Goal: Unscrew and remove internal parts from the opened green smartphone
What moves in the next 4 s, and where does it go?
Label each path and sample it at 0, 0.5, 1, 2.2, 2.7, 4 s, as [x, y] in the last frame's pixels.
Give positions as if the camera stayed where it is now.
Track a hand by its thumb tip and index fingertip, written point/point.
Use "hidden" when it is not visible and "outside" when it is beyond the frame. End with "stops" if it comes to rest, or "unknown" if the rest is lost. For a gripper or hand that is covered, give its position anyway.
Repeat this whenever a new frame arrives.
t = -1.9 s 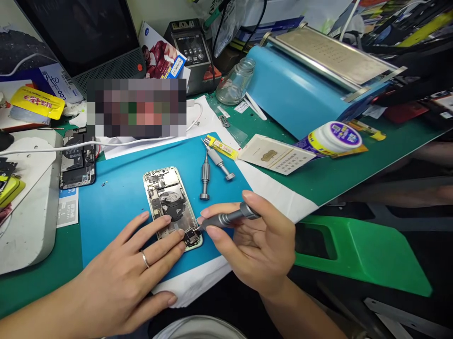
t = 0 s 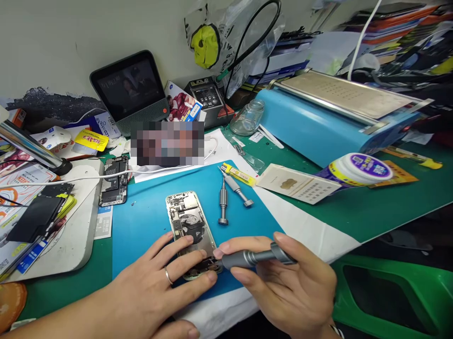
dark gray precision screwdriver: [253, 257] [255, 261] [254, 265] [232, 250] [226, 246] [219, 248]
left hand: [193, 332]/[217, 279] [192, 333]/[218, 285] [191, 331]/[215, 281] [183, 273]/[195, 258] [182, 271]/[197, 254] [195, 291]/[191, 273]
right hand: [235, 265]/[275, 234] [234, 266]/[277, 238] [236, 269]/[282, 244] [214, 262]/[250, 226] [214, 261]/[244, 221] [211, 258]/[232, 223]

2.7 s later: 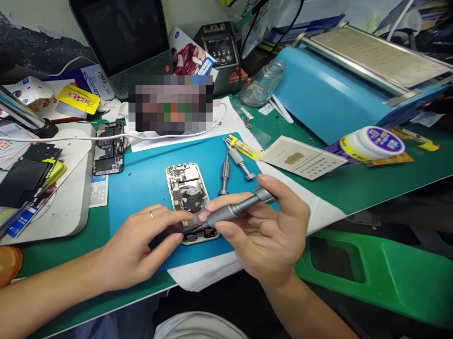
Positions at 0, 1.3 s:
dark gray precision screwdriver: [234, 209] [225, 212]
left hand: [180, 236]/[197, 221] [192, 253]/[188, 238]
right hand: [216, 225]/[261, 180] [212, 223]/[245, 184]

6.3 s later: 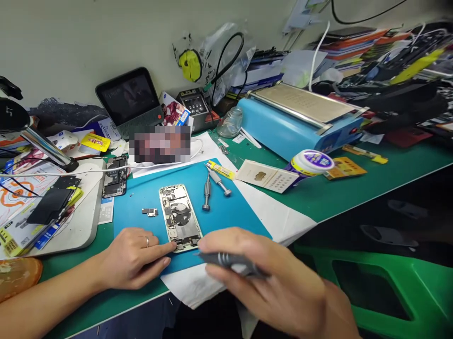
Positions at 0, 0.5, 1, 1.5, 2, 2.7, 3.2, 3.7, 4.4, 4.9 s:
dark gray precision screwdriver: [230, 260] [219, 205] [213, 202] [216, 201] [208, 204] [206, 201] [207, 202] stops
left hand: [166, 257]/[180, 250] [168, 260]/[176, 252] [167, 261]/[176, 252] [169, 264]/[178, 255] [170, 267]/[179, 259] [170, 271]/[180, 257] [171, 269]/[179, 258] stops
right hand: [209, 262]/[201, 249] [206, 208]/[226, 187] [205, 206]/[216, 183] [204, 206]/[223, 184] [202, 209]/[208, 192] [200, 207]/[205, 185] [200, 208]/[203, 187] [202, 209]/[212, 186] [200, 210]/[203, 186] [200, 210]/[205, 186]

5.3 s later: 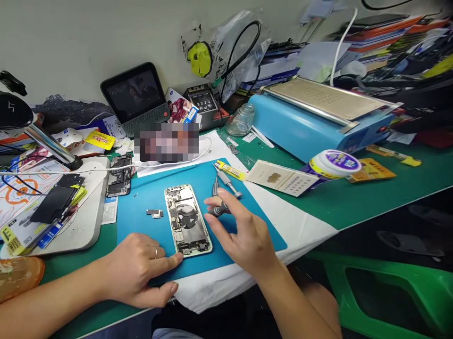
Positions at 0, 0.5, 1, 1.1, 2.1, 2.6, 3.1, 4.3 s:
dark gray precision screwdriver: [218, 210] [217, 210] [216, 208] [218, 208] [235, 205] [219, 201] hidden hidden
left hand: [177, 283]/[184, 262] [181, 286]/[187, 263] [182, 284]/[187, 262] [182, 284]/[187, 263] [179, 270]/[187, 252] [179, 269]/[187, 254] stops
right hand: [208, 214]/[220, 190] [207, 215]/[217, 189] [208, 214]/[215, 189] [210, 213]/[218, 187] [219, 210]/[238, 193] [217, 202]/[210, 208] [210, 204]/[199, 200] [205, 205]/[194, 189]

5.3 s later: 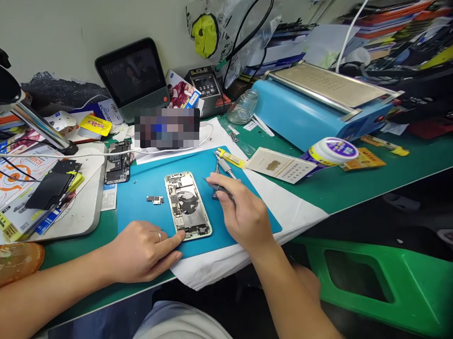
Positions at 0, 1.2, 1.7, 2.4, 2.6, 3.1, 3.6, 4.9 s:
dark gray precision screwdriver: [220, 187] [215, 210] [202, 215] [194, 221] [193, 220] [193, 220] [190, 223] [197, 215]
left hand: [180, 254]/[186, 238] [182, 256]/[186, 237] [181, 252]/[185, 236] [181, 252]/[184, 239] [181, 252]/[185, 239] [180, 250]/[181, 246] [179, 249]/[182, 245] [180, 251]/[186, 238]
right hand: [218, 192]/[209, 179] [199, 214]/[204, 196] [194, 218]/[192, 203] [187, 223]/[185, 204] [188, 222]/[181, 206] [187, 220]/[176, 205] [180, 227]/[175, 212] [186, 216]/[184, 197]

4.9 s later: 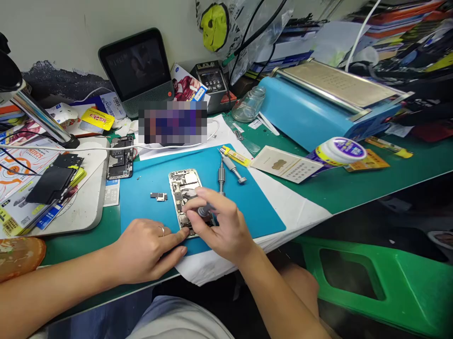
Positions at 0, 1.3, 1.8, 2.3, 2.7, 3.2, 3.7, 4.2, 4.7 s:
dark gray precision screwdriver: [204, 212] [213, 205] [215, 204] [217, 203] [212, 213] [225, 208] [227, 206] [230, 210] [193, 210]
left hand: [184, 249]/[189, 235] [183, 242]/[187, 228] [184, 243]/[187, 227] [183, 241]/[187, 226] [182, 237]/[183, 232] [168, 213]/[165, 215] [166, 206]/[164, 206] [176, 240]/[184, 239] [185, 251]/[191, 239]
right hand: [191, 213]/[193, 193] [194, 210]/[203, 185] [195, 210]/[205, 184] [197, 209]/[209, 184] [190, 227]/[204, 203] [200, 211]/[223, 194] [200, 210]/[211, 189] [203, 213]/[216, 212] [182, 215]/[188, 208]

